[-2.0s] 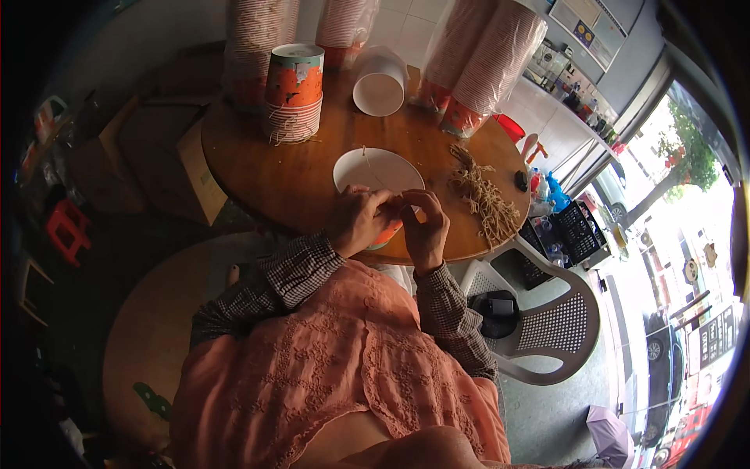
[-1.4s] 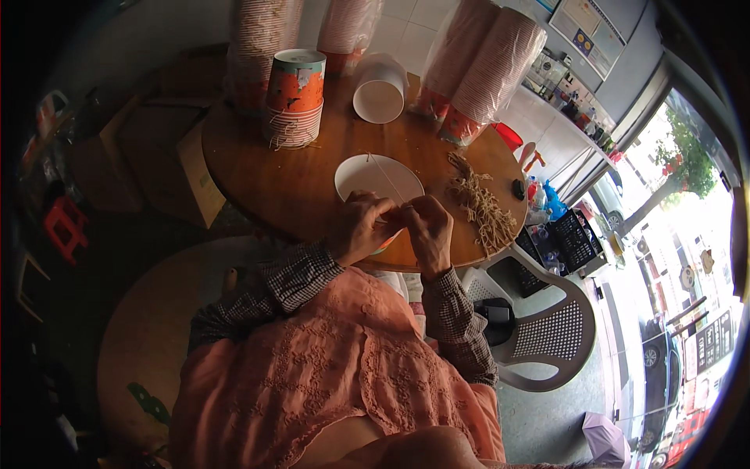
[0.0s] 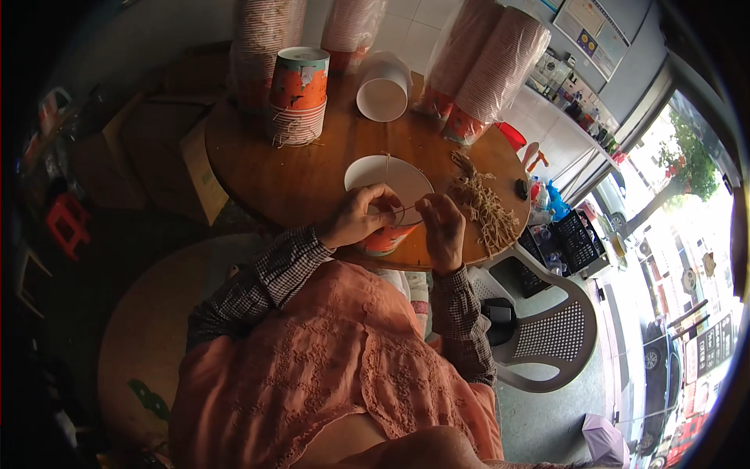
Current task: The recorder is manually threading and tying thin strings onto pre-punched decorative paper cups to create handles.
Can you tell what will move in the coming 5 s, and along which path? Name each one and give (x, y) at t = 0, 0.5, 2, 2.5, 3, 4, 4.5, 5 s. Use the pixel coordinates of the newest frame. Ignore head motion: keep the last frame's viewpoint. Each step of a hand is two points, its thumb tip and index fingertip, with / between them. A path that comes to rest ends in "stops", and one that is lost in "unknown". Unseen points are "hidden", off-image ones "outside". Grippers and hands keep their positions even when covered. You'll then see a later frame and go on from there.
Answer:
thin twine string: (401, 210) (392, 201) (401, 186) (400, 188) (401, 184) (399, 183) (403, 184) (412, 175)
left hand: (396, 216)/(398, 208) (390, 201)/(387, 204) (387, 191)/(389, 195) (387, 192)/(388, 191) (385, 190)/(389, 194) (386, 197)/(389, 196) (380, 212)/(381, 211) (386, 201)/(384, 190)
right hand: (422, 203)/(422, 205) (415, 208)/(418, 206) (400, 196)/(401, 192) (399, 198)/(398, 195) (397, 197)/(399, 190) (397, 201)/(397, 196) (412, 191)/(409, 190) (401, 192)/(398, 190)

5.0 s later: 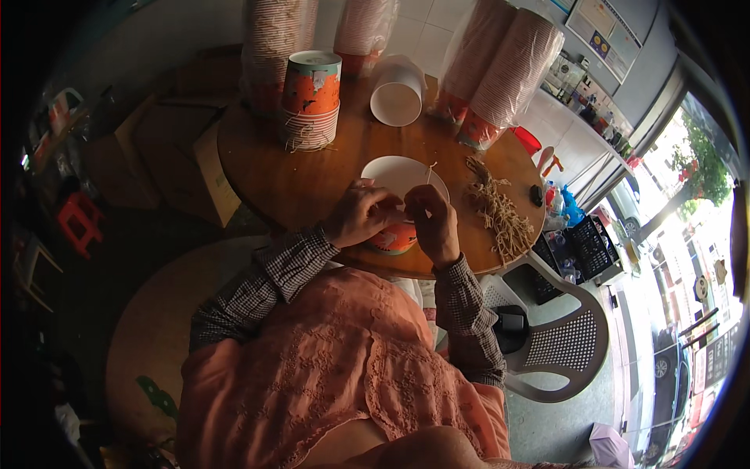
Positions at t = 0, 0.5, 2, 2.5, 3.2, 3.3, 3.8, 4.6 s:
orange patterned paper cup: (402, 200) (406, 214) (411, 193) (363, 55) (312, 81) stops
orange patterned paper cup: (396, 103) (396, 103) (396, 103) (396, 103) (396, 103) (396, 103) (396, 105) (422, 126)
thin twine string: (425, 184) (402, 203) (443, 169) (361, 145) (293, 131) (293, 131) hidden hidden
left hand: (399, 209)/(397, 198) (395, 204)/(394, 201) (417, 224)/(419, 215) (323, 60)/(325, 65) (338, 144)/(337, 147) (347, 142)/(345, 144) (375, 113)/(369, 107) (387, 133)/(379, 108)
right hand: (414, 201)/(411, 199) (413, 206)/(414, 203) (445, 217)/(440, 212) (454, 235)/(451, 230) (433, 168)/(430, 166) (431, 164)/(428, 162) (418, 122)/(425, 123) (445, 141)/(452, 131)

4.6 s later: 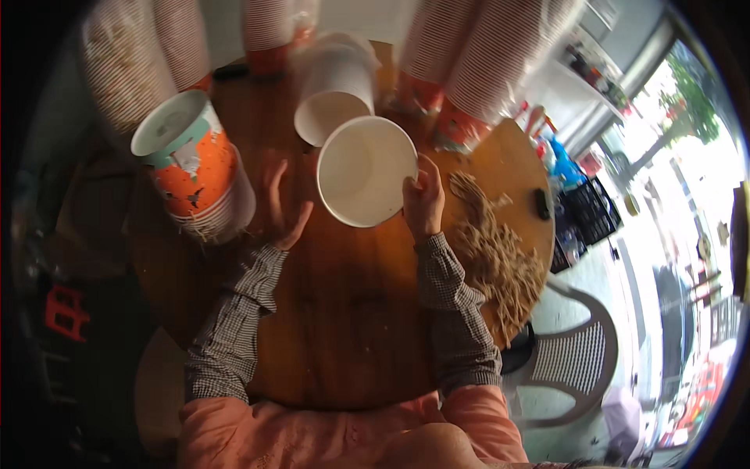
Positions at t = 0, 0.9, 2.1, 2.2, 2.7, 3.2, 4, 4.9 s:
orange patterned paper cup: (367, 171) (330, 341) (324, 350) (324, 350) (324, 350) (324, 350) (339, 381) (315, 392)
thin twine string: hidden (474, 276) (418, 390) (419, 390) (412, 410) (392, 389) (426, 400) (425, 398)
left hand: (313, 205)/(288, 167) (324, 344)/(324, 340) (343, 404)/(359, 404) (345, 407)/(350, 405) (345, 428)/(332, 431) (363, 395)/(360, 400) (307, 393)/(304, 365) (330, 406)/(326, 385)
right hand: (407, 178)/(416, 157) (491, 260)/(490, 258) (386, 411)/(385, 406) (386, 408)/(385, 403) (360, 420)/(364, 413) (384, 382)/(384, 378) (348, 400)/(353, 396) (353, 401)/(357, 400)

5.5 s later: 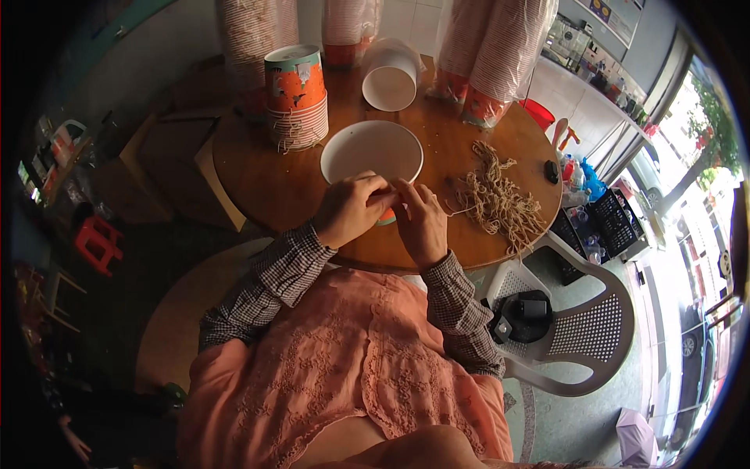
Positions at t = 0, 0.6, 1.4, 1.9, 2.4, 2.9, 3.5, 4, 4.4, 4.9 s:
orange patterned paper cup: (373, 168) (368, 168) (383, 171) (389, 172) (389, 173) (380, 186) stops
thin twine string: (452, 213) (452, 192) (418, 157) (430, 173) (415, 172) (399, 180) (398, 171) (391, 183) stops
left hand: (388, 191)/(385, 186) (387, 175)/(389, 151) (403, 163)/(403, 167) (406, 173)/(409, 174) (409, 174)/(411, 172) (399, 167)/(398, 161) (396, 173)/(398, 157) (389, 172)/(391, 161) (388, 177)/(391, 170) (386, 173)/(395, 177)
right hand: (395, 202)/(398, 178) (404, 171)/(397, 167) (430, 147)/(426, 142) (430, 165)/(434, 159) (424, 173)/(427, 168) (409, 183)/(412, 178) (404, 171)/(403, 169) (403, 181)/(403, 175) stops

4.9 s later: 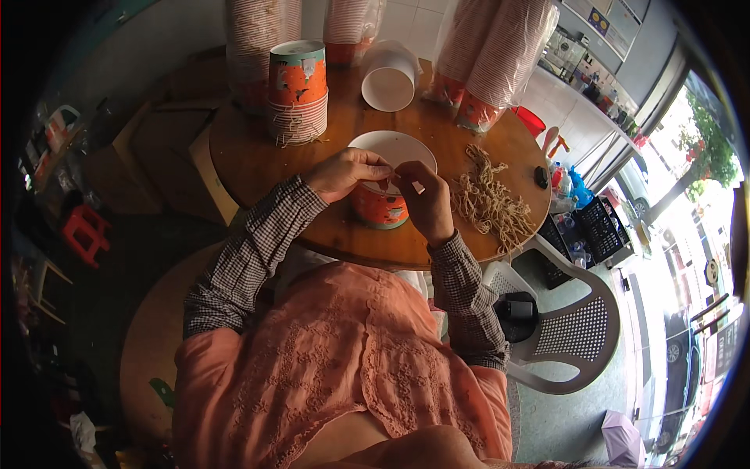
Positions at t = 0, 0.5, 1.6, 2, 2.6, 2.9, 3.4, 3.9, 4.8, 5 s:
orange patterned paper cup: (388, 178) (388, 178) (388, 178) (379, 192) (385, 188) (373, 172) stops
thin twine string: (393, 178) (394, 179) (389, 189) (401, 186) (411, 178) (403, 149) (363, 205) (347, 203) (367, 203) (367, 204)
left hand: (388, 169)/(397, 173) (389, 178)/(395, 175) (376, 178)/(376, 173) (396, 186)/(394, 182) (381, 204)/(378, 201) (355, 177)/(361, 168) (379, 212)/(396, 226) (397, 251)/(391, 244) (388, 233)/(373, 245) (387, 237)/(378, 238)
right hand: (400, 178)/(401, 171) (406, 177)/(407, 171) (414, 182)/(412, 185) (410, 169)/(408, 166) (469, 126)/(468, 116) (479, 140)/(467, 129) (448, 174)/(435, 166) (407, 241)/(397, 235) (404, 249)/(404, 246) (400, 251)/(403, 246)

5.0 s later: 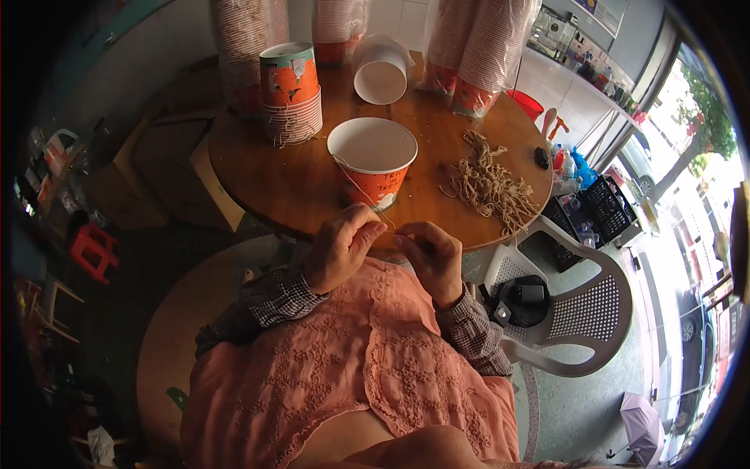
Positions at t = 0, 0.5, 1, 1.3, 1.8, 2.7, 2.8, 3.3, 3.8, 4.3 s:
orange patterned paper cup: (371, 162) (371, 162) (372, 156) (369, 185) stops
thin twine string: (363, 193) (369, 196) (406, 146) (391, 149) (389, 163) stops
left hand: (385, 224)/(377, 225) (386, 234)/(384, 230) (400, 180)/(408, 160) (349, 207)/(356, 188) (389, 210)/(395, 198) (389, 213)/(395, 197) (394, 214)/(398, 196) (401, 202)/(399, 195) stops
right hand: (401, 237)/(403, 233) (411, 234)/(411, 230) (503, 99)/(496, 93) (489, 158)/(482, 151) (417, 220)/(412, 217) (414, 210)/(411, 207) stops

